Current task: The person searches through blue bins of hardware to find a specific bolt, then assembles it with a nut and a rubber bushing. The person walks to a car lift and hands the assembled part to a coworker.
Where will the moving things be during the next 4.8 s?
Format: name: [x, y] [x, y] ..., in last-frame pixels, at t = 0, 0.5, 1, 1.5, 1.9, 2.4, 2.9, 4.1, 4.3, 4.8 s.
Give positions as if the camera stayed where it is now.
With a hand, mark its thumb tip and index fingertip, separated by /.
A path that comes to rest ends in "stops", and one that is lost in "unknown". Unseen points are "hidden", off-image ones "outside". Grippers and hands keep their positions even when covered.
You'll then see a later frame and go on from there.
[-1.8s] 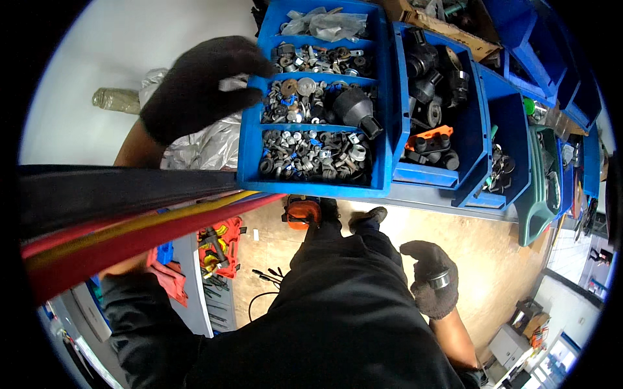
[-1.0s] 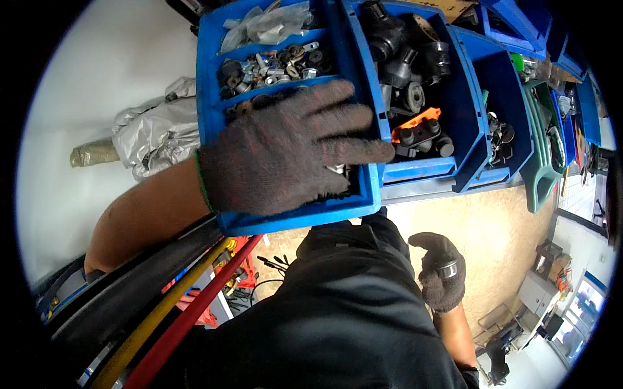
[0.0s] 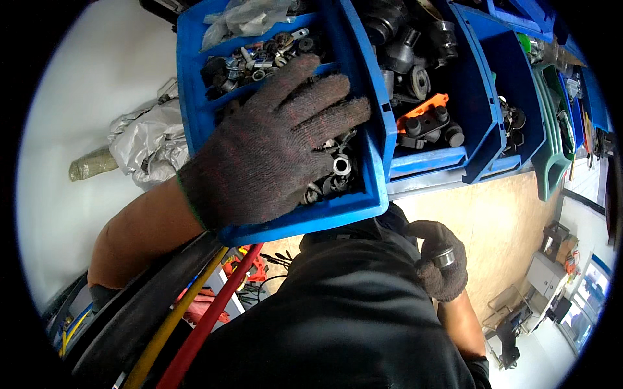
ball joint with threaded stud and rubber boot: [442, 258] [439, 257] [416, 253] [362, 222] [366, 207] [372, 193] [371, 179] [377, 219] [465, 235] [537, 240]
steel wrench: hidden hidden hidden hidden hidden hidden [335, 254] [382, 241] [389, 239] [462, 299]
silver flange nut: hidden hidden [294, 162] [311, 177] [320, 183] [322, 177] [315, 152] [328, 195] [427, 225] [541, 237]
left hand: [315, 182]/[314, 163] [306, 173]/[310, 162] [297, 183]/[313, 149] [302, 206]/[309, 173] [308, 211]/[316, 169] [320, 207]/[312, 171] [305, 165]/[315, 122] [275, 176]/[294, 152] [172, 161]/[173, 152] [313, 241]/[309, 237]
right hand: [412, 266]/[414, 227] [405, 272]/[411, 225] [386, 282]/[388, 224] [348, 257]/[335, 205] [350, 241]/[335, 195] [345, 227]/[340, 187] [337, 217]/[334, 174] [353, 246]/[349, 217] [422, 250]/[418, 220] [547, 234]/[536, 246]

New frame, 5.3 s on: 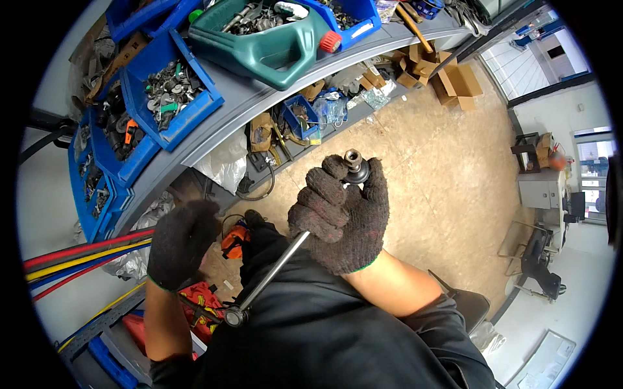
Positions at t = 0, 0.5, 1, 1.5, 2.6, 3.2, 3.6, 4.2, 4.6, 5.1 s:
ball joint with threaded stud and rubber boot: [355, 168] [353, 187] [348, 181] [351, 182] [371, 169] [357, 161] [346, 159] [212, 154] [155, 156] [145, 154]
steel wrench: [273, 273] [317, 250] [323, 238] [331, 228] [343, 218] [333, 203] [322, 202] [210, 204] hidden hidden
silver flange nut: [352, 158] [341, 173] [330, 188] [325, 186] [334, 171] [326, 165] hidden hidden hidden hidden
left hand: [214, 225]/[213, 208] [330, 208]/[337, 181] [312, 198]/[318, 174] [319, 185]/[326, 167] [322, 190]/[324, 162] [310, 186]/[314, 153] [313, 163]/[316, 161] [190, 182]/[178, 166] [113, 184]/[106, 169] [110, 192]/[102, 172]
right hand: [374, 155]/[347, 173] [371, 183]/[335, 176] [337, 197]/[323, 181] [347, 194]/[330, 176] [387, 169]/[346, 167] [366, 163]/[334, 162] [357, 164]/[328, 157] [205, 158]/[215, 162] [151, 180]/[149, 169] [144, 189]/[143, 166]

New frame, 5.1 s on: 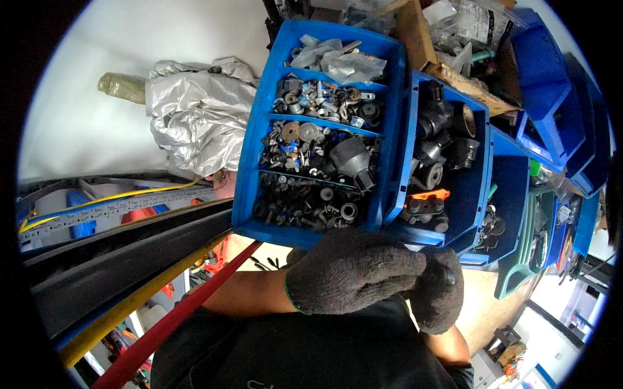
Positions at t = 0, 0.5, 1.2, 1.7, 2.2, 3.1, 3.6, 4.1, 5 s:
ball joint with threaded stud and rubber boot: [443, 277] [441, 287] [406, 320] [424, 299] [430, 280] [422, 279] [434, 282] [433, 280] [440, 280]
steel wrench: hidden hidden hidden hidden [392, 270] [394, 276] [407, 284] [408, 284] [409, 295]
small silver flange nut: hidden hidden hidden hidden hidden hidden hidden [331, 227] [418, 269]
left hand: [400, 291]/[418, 268] [390, 300]/[414, 277] [374, 319]/[380, 298] [322, 242]/[318, 226] [284, 214]/[284, 198] [348, 216]/[347, 206] [350, 206]/[355, 198] [349, 199]/[345, 202] [403, 270]/[420, 258]
right hand: [402, 284]/[416, 258] [398, 290]/[409, 273] [381, 349]/[374, 308] [402, 316]/[401, 288] [411, 294]/[410, 269] [411, 296]/[411, 262] [425, 297]/[424, 267] [427, 296]/[422, 265] [413, 304]/[422, 274]

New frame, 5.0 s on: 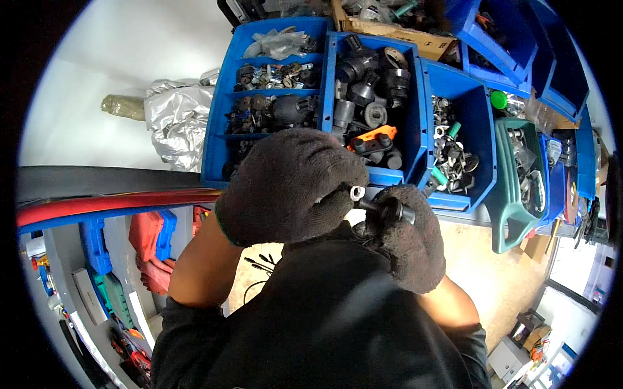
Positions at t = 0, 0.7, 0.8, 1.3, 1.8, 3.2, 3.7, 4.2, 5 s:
ball joint with threaded stud and rubber boot: [395, 211] [435, 225] [434, 225] [428, 228] [427, 234] [422, 246] [400, 246] [343, 246] [333, 264]
steel wrench: [362, 230] [388, 256] [385, 259] [390, 257] [396, 258] [403, 270] hidden hidden [327, 208]
small silver flange nut: [357, 193] [410, 221] [414, 222] [406, 226] [405, 227] [406, 239] hidden hidden [311, 258]
left hand: [344, 197]/[352, 176] [402, 231]/[413, 210] [410, 237]/[419, 208] [402, 245]/[407, 212] [400, 248]/[404, 222] [399, 252]/[402, 231] [371, 257]/[378, 246] [315, 252]/[316, 224] [301, 254]/[313, 231]
right hand: [366, 238]/[376, 208] [426, 236]/[410, 212] [425, 235]/[409, 211] [424, 239]/[409, 215] [421, 243]/[410, 220] [418, 257]/[403, 231] [391, 264]/[386, 235] [322, 276]/[315, 219] [314, 291]/[300, 246]

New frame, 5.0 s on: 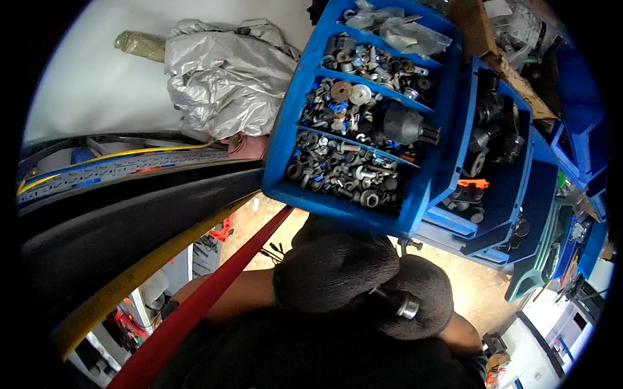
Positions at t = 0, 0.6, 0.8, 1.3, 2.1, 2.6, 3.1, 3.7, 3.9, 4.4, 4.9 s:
ball joint with threaded stud and rubber boot: [402, 305] [436, 283] [458, 281] [465, 273] [475, 253] [476, 236] [475, 234] [484, 258] [461, 245] [479, 231] [463, 216]
steel wrench: [406, 246] [414, 252] [417, 253] [422, 257] [430, 241] [432, 239] [434, 240] hidden hidden hidden hidden
small silver flange nut: [374, 290] [405, 269] hidden hidden hidden hidden hidden hidden hidden hidden hidden
shiny hex nut: hidden hidden hidden hidden hidden hidden hidden [435, 170] [430, 198] [438, 186] [436, 194]
left hand: [369, 289]/[383, 264] [404, 285]/[416, 258] [397, 272]/[413, 250] [305, 273]/[311, 262] [357, 75]/[371, 71] [358, 43]/[366, 45] [375, 78]/[386, 73] [429, 184]/[438, 152] [418, 221]/[417, 180] [431, 216]/[441, 175] [426, 228]/[442, 183]
right hand: [374, 326]/[370, 282] [404, 299]/[418, 267] [438, 277]/[437, 259] [444, 261]/[444, 264] [473, 245]/[457, 224] [476, 225]/[454, 212] [472, 233]/[457, 213] [454, 257]/[447, 237] [428, 267]/[440, 221] [477, 231]/[458, 209] [449, 222]/[452, 194]

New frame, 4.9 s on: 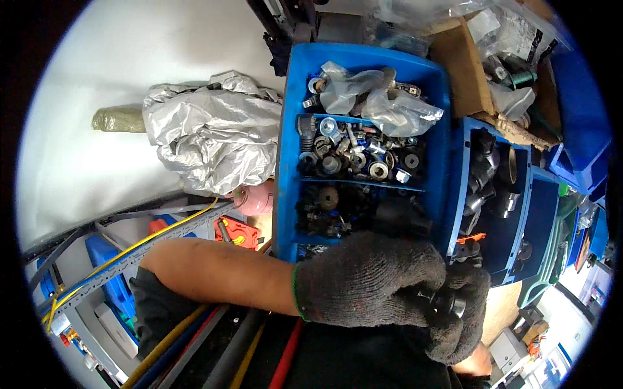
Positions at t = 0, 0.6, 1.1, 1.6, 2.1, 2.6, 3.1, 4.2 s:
ball joint with threaded stud and rubber boot: [451, 303] [450, 303] [484, 280] [480, 270] [480, 270] [478, 270] [478, 272] [478, 277]
flap disc with clear plastic bags: [373, 97] [373, 97] [393, 100] [342, 76] [309, 53] [340, 60] [356, 66] [378, 91]
left hand: [416, 324]/[431, 285] [422, 317]/[431, 285] [375, 145]/[402, 105] [337, 57]/[341, 42] [277, 43]/[280, 9] [310, 52]/[313, 21] [327, 61]/[335, 31] [377, 240]/[415, 210]
right hand: [435, 320]/[445, 275] [437, 321]/[456, 274] [475, 284]/[477, 268] [483, 274]/[475, 254] [487, 273]/[471, 251] [483, 276]/[472, 256] [482, 277]/[470, 259] [464, 291]/[471, 259]

